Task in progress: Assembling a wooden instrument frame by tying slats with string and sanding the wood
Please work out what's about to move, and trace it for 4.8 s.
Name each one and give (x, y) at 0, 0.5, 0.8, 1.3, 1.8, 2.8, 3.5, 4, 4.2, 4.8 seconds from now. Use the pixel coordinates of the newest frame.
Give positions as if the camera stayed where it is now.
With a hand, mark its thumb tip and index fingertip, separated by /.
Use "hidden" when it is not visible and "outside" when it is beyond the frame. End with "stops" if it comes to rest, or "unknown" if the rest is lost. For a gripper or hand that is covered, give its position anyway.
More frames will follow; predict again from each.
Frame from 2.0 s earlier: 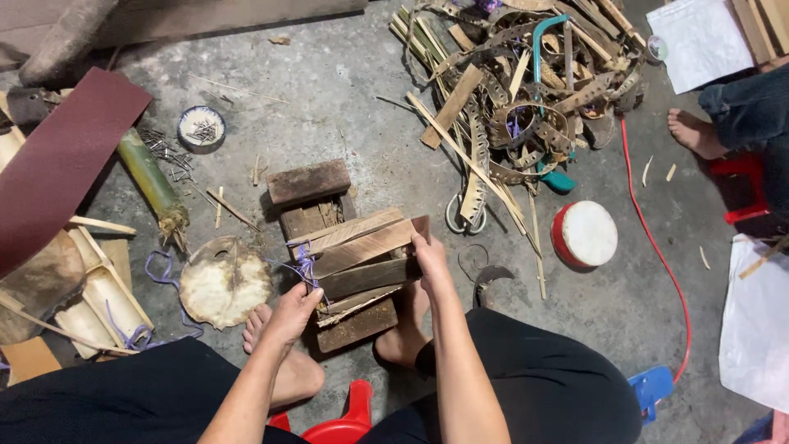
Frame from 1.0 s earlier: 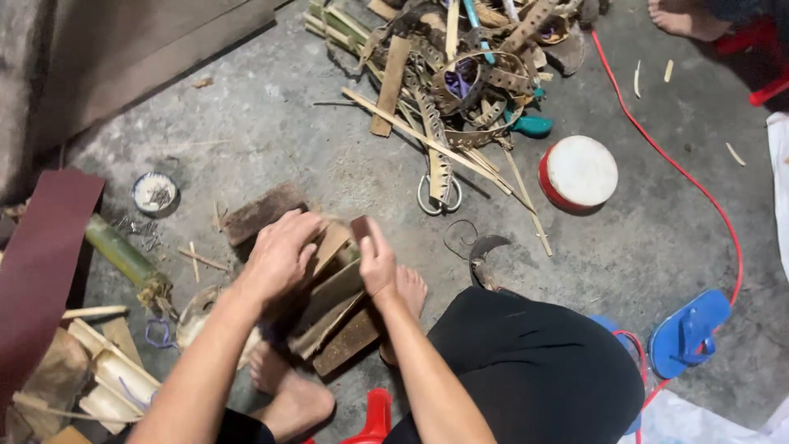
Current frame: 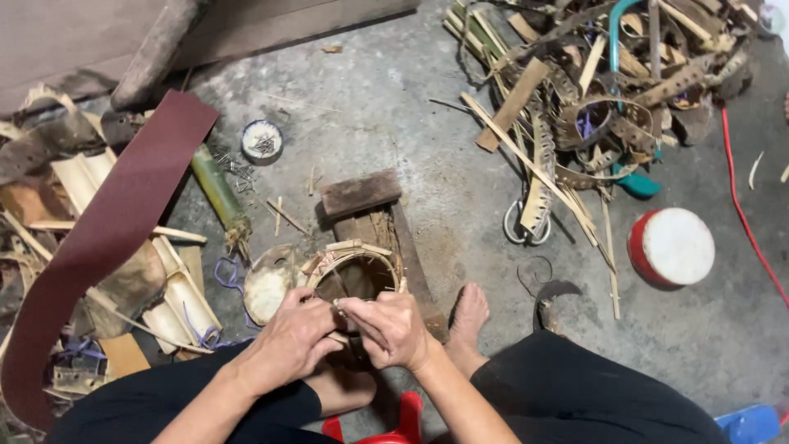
wooden slat drum frame: (354, 294) (362, 282) (399, 260) (405, 258) (381, 258) (374, 251) (370, 253) (369, 258) (369, 258) (385, 256)
small folded sandpaper piece: (349, 313) (390, 243) (471, 202) (478, 226) (437, 264) (359, 288) (366, 288) (431, 255) (407, 262) (442, 254)
left hand: (347, 342)/(341, 337) (365, 280)/(369, 262) (329, 252)/(319, 246) (364, 268)/(366, 268) (339, 268)/(345, 272) (343, 260)/(355, 266) (341, 261)/(351, 265) (339, 259)/(349, 264) (339, 259)/(349, 261) (376, 320)/(367, 305)
right hand: (365, 331)/(343, 300) (396, 256)/(389, 228) (471, 211)/(460, 207) (481, 232)/(480, 226) (437, 276)/(441, 247) (377, 303)/(353, 278) (395, 304)/(397, 279) (425, 272)/(439, 239) (396, 279)/(410, 247) (438, 263)/(435, 241)

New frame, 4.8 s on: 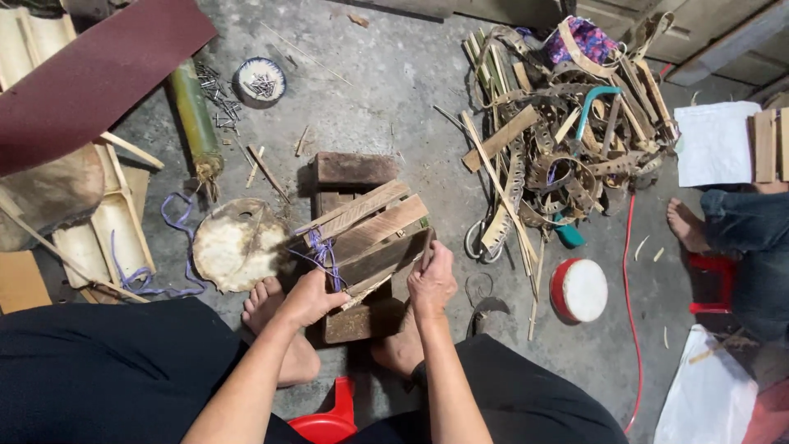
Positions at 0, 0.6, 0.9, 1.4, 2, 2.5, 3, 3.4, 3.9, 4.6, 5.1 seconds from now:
wooden slat drum frame: (367, 242) (370, 237) (373, 235) (372, 236) (380, 244) (377, 251) (380, 253) (384, 251) (384, 257) (390, 255) (380, 257)
small folded sandpaper piece: (428, 253) (360, 271) (365, 272) (399, 252) (357, 259) (434, 241) (456, 241) (359, 250) (386, 252) (374, 256) (441, 244)
left hand: (345, 302)/(336, 286) (350, 300)/(338, 297) (349, 292)/(338, 292) (349, 298)/(337, 289) (355, 290)/(359, 273) (367, 293)/(367, 276) (357, 274)/(358, 264) (364, 276)/(367, 257) (369, 283)/(377, 267) (364, 289)/(379, 272) (362, 286)/(369, 272)
right hand: (422, 261)/(425, 240) (371, 292)/(376, 275) (378, 277)/(398, 262) (409, 287)/(425, 269) (376, 290)/(367, 254) (427, 270)/(419, 242) (453, 261)/(457, 229) (377, 280)/(358, 245) (398, 286)/(381, 248) (393, 288)/(380, 251) (435, 272)/(431, 243)

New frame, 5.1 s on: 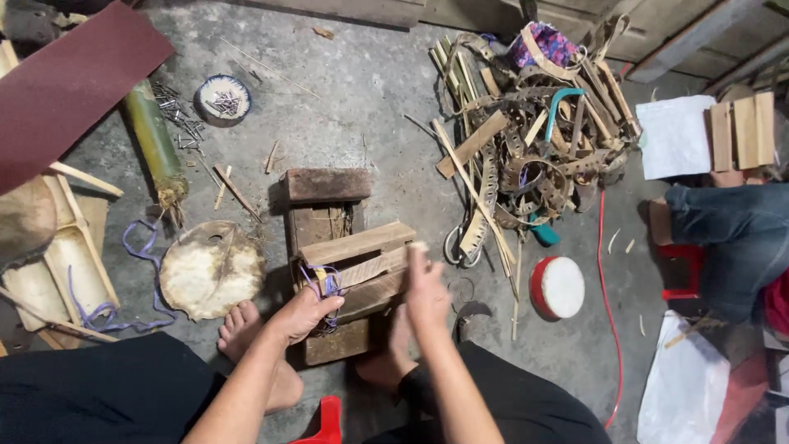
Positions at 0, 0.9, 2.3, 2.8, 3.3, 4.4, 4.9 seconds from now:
wooden slat drum frame: (357, 269) (365, 257) (374, 275) (366, 280) (370, 277) stops
small folded sandpaper piece: (418, 253) (434, 255) (345, 280) (405, 262) (360, 289) (319, 295) (373, 276)
left hand: (341, 299)/(348, 285) (330, 271)/(330, 257) (333, 329)/(342, 323) (340, 329)/(344, 311) (343, 327)/(339, 325) (335, 335)/(331, 331) (345, 328)/(343, 327)
right hand: (414, 282)/(408, 252) (431, 264)/(430, 250) (366, 303)/(355, 281) (389, 269)/(387, 275) (366, 303)/(358, 277) (348, 320)/(317, 288) (382, 302)/(364, 274)

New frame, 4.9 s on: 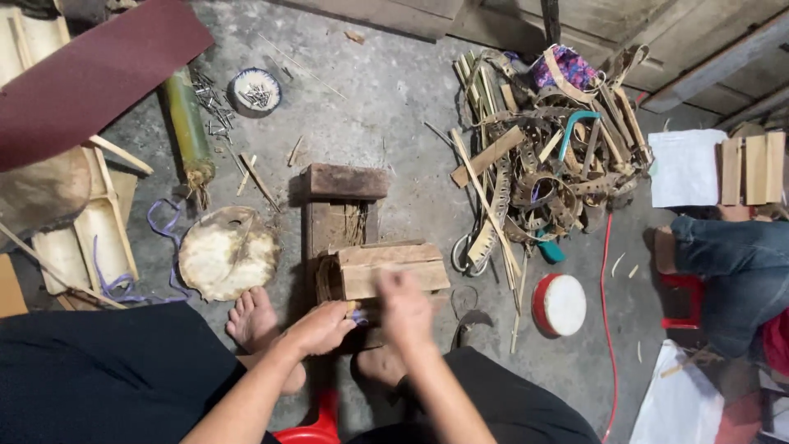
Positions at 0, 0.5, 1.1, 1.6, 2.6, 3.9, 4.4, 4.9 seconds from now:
wooden slat drum frame: (385, 280) (385, 281) (387, 279) (373, 267) (374, 266) (379, 279) stops
small folded sandpaper piece: (387, 274) (418, 273) (452, 267) (448, 271) (437, 275) (431, 281) (384, 279) (360, 282)
left hand: (356, 323)/(353, 322) (367, 322)/(354, 323) (353, 268)/(346, 276) (341, 308)/(341, 281) (333, 277)/(343, 284) (344, 317)/(344, 299) (357, 316)/(360, 300) (351, 315)/(359, 303)
right hand: (394, 299)/(378, 271) (409, 301)/(395, 277) (449, 280)/(453, 259) (445, 281)/(451, 262) (434, 292)/(440, 263) (417, 310)/(422, 276) (385, 311)/(383, 274) (368, 314)/(360, 276)

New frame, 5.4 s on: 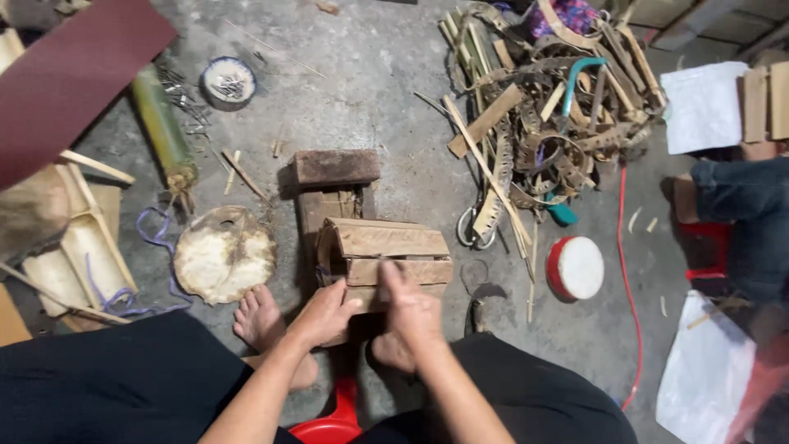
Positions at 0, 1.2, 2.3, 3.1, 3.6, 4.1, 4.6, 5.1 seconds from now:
wooden slat drum frame: (386, 264) (382, 260) (373, 255) (365, 239) (352, 246) (356, 238) (348, 245) (355, 246)
small folded sandpaper piece: (390, 268) (419, 262) (444, 250) (433, 237) (422, 233) (426, 224) (408, 221) (357, 239)
left hand: (358, 301)/(359, 292) (360, 302)/(355, 293) (314, 306)/(284, 284) (309, 380)/(297, 354) (308, 302)/(284, 268) (303, 261)/(285, 237) (313, 269)/(298, 245) (314, 269)/(298, 246)
right hand: (398, 299)/(379, 261) (413, 291)/(411, 259) (442, 253)/(448, 241) (431, 245)/(434, 231) (418, 238)/(425, 225) (427, 238)/(432, 221) (405, 245)/(401, 218) (338, 277)/(358, 236)

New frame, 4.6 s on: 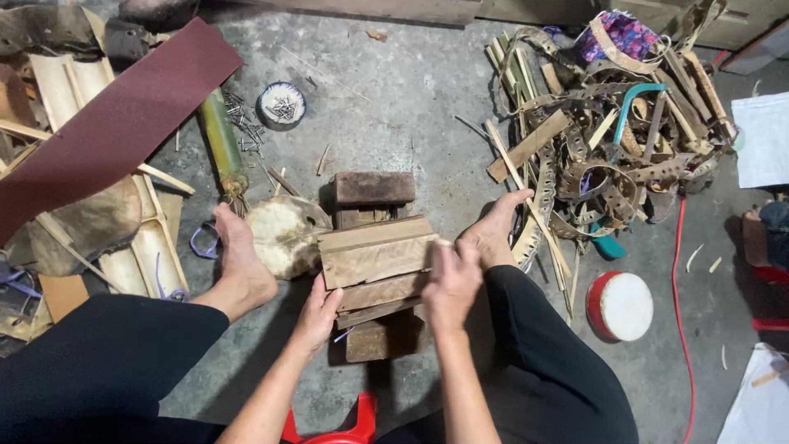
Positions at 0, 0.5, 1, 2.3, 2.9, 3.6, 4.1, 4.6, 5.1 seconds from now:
small folded sandpaper piece: (439, 250) (387, 266) (396, 256) (385, 259) (394, 256) (365, 262) (408, 258) (410, 264) (391, 282)
left hand: (342, 290)/(330, 265) (344, 291)/(330, 266) (350, 287)/(334, 271) (327, 274)/(331, 269) (322, 270)/(345, 268) (332, 270)/(346, 273) (334, 271)/(332, 272) (334, 272)/(351, 267) (335, 270)/(335, 266)
right hand: (434, 275)/(432, 247) (365, 302)/(388, 263) (379, 283)/(390, 260) (381, 293)/(380, 262) (384, 291)/(383, 262) (365, 297)/(359, 267) (382, 292)/(395, 261) (393, 298)/(395, 268) (392, 308)/(400, 278)

